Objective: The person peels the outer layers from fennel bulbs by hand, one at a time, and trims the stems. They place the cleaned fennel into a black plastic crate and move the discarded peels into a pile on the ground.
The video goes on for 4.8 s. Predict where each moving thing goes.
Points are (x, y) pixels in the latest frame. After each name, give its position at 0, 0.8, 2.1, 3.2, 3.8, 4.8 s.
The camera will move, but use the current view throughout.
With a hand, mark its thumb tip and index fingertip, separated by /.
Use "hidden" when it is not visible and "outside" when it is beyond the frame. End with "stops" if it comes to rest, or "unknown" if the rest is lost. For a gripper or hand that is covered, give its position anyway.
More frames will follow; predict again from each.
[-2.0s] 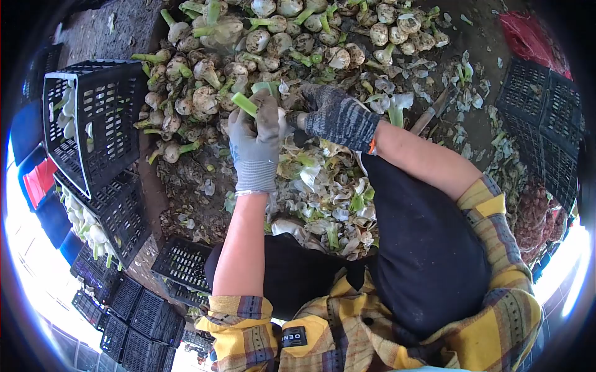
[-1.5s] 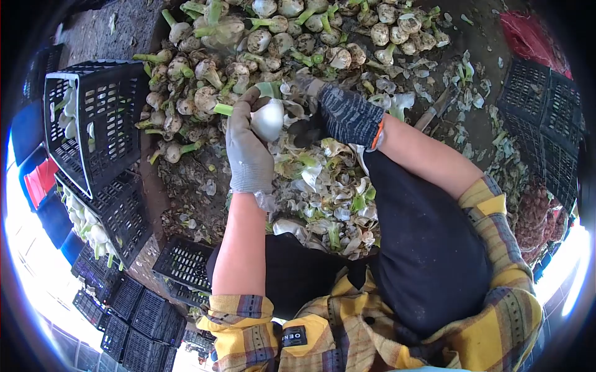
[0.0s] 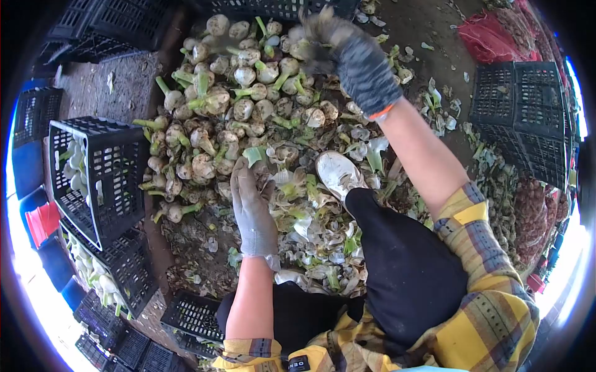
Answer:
white fennel bulb with green stem: (314, 117) (265, 168) (265, 173) (268, 172) (271, 167) (250, 183)
left hand: (242, 172)/(244, 158) (248, 172)/(260, 167) (248, 173)/(245, 163) (252, 167)/(266, 166) (252, 169)/(271, 164) (225, 170)/(242, 164)
right hand: (331, 27)/(309, 29) (278, 180)/(278, 165) (269, 169)/(268, 165) (279, 161)/(283, 160) (293, 160)/(288, 162) (290, 192)/(286, 179)

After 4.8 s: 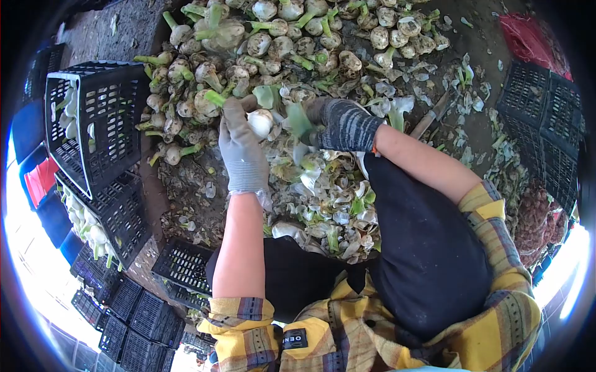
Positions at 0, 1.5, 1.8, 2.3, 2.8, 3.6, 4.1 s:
white fennel bulb with green stem: (257, 123) (278, 124) (278, 125) (275, 125) (270, 126) (325, 98) hidden
left hand: (230, 102)/(251, 98) (262, 104)/(274, 101) (262, 103)/(271, 99) (255, 107)/(265, 97) (245, 106)/(258, 102) (305, 110)/(274, 80) (264, 103)/(264, 90)
right hand: (303, 137)/(300, 122) (294, 119)/(285, 123) (297, 126)/(289, 113) (305, 100)/(299, 109) (314, 87)/(303, 84) (324, 75)/(305, 75) (322, 48)/(326, 30)

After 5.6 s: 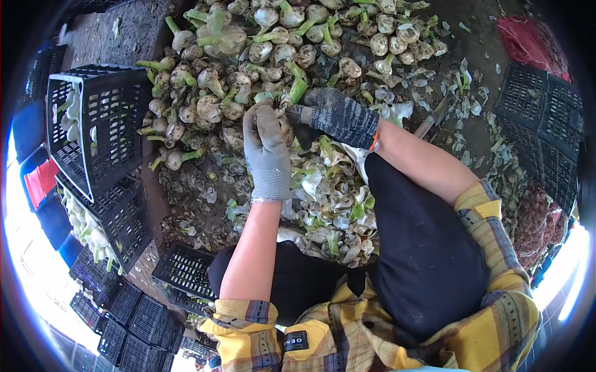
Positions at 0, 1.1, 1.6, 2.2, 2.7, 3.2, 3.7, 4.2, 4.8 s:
white fennel bulb with thick green stem: (285, 121) (281, 118) (278, 117) (255, 127) (282, 136) (272, 127) (267, 127) (273, 129) (276, 130)
left hand: (263, 113)/(262, 103) (270, 106)/(279, 106) (270, 111)/(279, 108) (227, 114)/(250, 107) (253, 116)/(271, 108) (279, 115)/(263, 106) (240, 105)/(255, 100) (259, 108)/(260, 105) (265, 113)/(260, 104)
right hand: (294, 115)/(293, 115) (304, 107)/(303, 113) (311, 98)/(300, 101) (311, 119)/(301, 108) (293, 120)/(287, 125) (305, 126)/(300, 120) (305, 120)/(299, 117) (302, 114)/(302, 111) (296, 126)/(287, 126)

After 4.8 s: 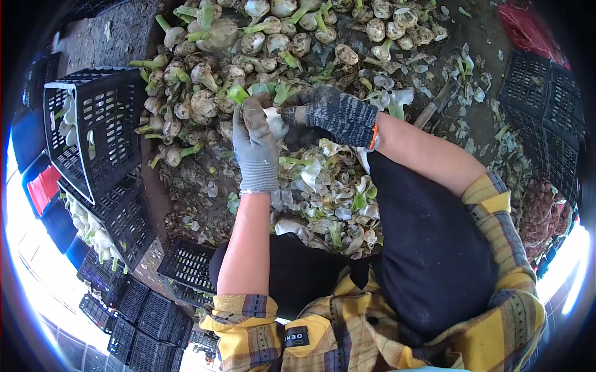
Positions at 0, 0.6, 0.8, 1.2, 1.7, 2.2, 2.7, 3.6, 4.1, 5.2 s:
white fennel bulb with thick green stem: (271, 122) (262, 118) (271, 117) (272, 117) (265, 116) (269, 118) (265, 121) (263, 125) (92, 139) hidden
left hand: (256, 106)/(252, 96) (235, 98)/(251, 93) (245, 98)/(260, 93) (255, 104)/(255, 95) (240, 98)/(254, 98) (240, 99)/(258, 98) (242, 105)/(262, 101) (227, 104)/(256, 98) (82, 158)/(102, 116) (261, 114)/(254, 96)
right hand: (288, 117)/(280, 117) (299, 90)/(288, 106) (289, 93)/(276, 107) (287, 109)/(277, 113) (297, 104)/(292, 105) (297, 104)/(296, 103) (300, 87)/(297, 85) (280, 111)/(276, 107) (323, 98)/(322, 91) (290, 97)/(285, 110)

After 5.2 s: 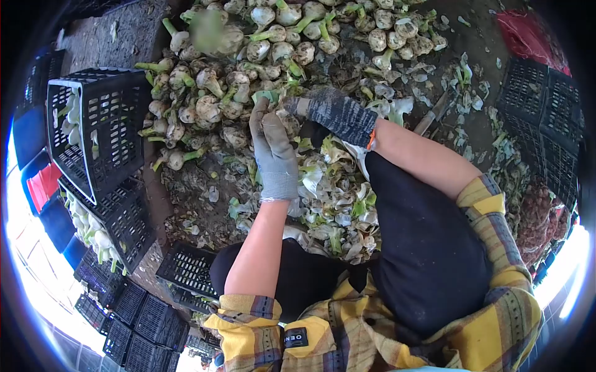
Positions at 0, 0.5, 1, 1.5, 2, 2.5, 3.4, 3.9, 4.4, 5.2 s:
left hand: (267, 121)/(260, 103) (278, 120)/(273, 103) (298, 119)/(270, 104) (279, 109)/(286, 109) (272, 111)/(290, 108) (265, 107)/(276, 104) (276, 119)/(264, 107) (267, 107)/(268, 103) (253, 107)/(260, 103) (265, 107)/(270, 103)
right hand: (295, 106)/(290, 118) (303, 118)/(307, 119) (307, 112)/(309, 112) (306, 106)/(309, 104) (312, 110)/(307, 111) (308, 107)/(299, 104) (298, 124)/(304, 134) (306, 107)/(305, 100) (298, 108)/(300, 120) (310, 103)/(313, 104)

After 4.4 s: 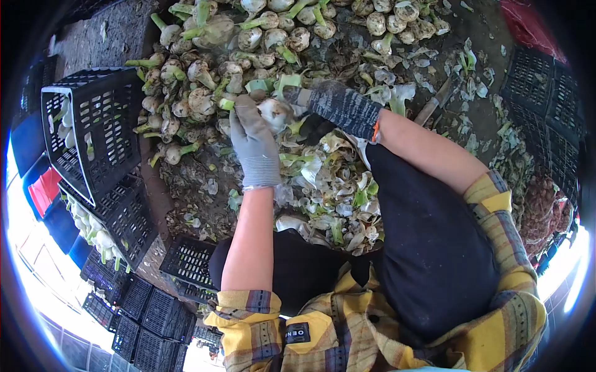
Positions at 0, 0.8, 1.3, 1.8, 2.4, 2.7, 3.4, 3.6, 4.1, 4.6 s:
left hand: (242, 99)/(251, 93) (256, 98)/(262, 92) (254, 104)/(267, 97) (235, 109)/(254, 98) (249, 102)/(250, 93) (255, 105)/(260, 92) (249, 104)/(254, 92) (240, 106)/(248, 93) (241, 102)/(253, 87) (242, 101)/(260, 88)
right hand: (291, 97)/(295, 109) (304, 91)/(309, 92) (289, 111)/(289, 96) (301, 106)/(307, 106) (293, 114)/(291, 121) (286, 117)/(288, 123) (291, 119)/(288, 122) (292, 127)/(288, 123) (280, 109)/(281, 95) (281, 92)/(283, 83)

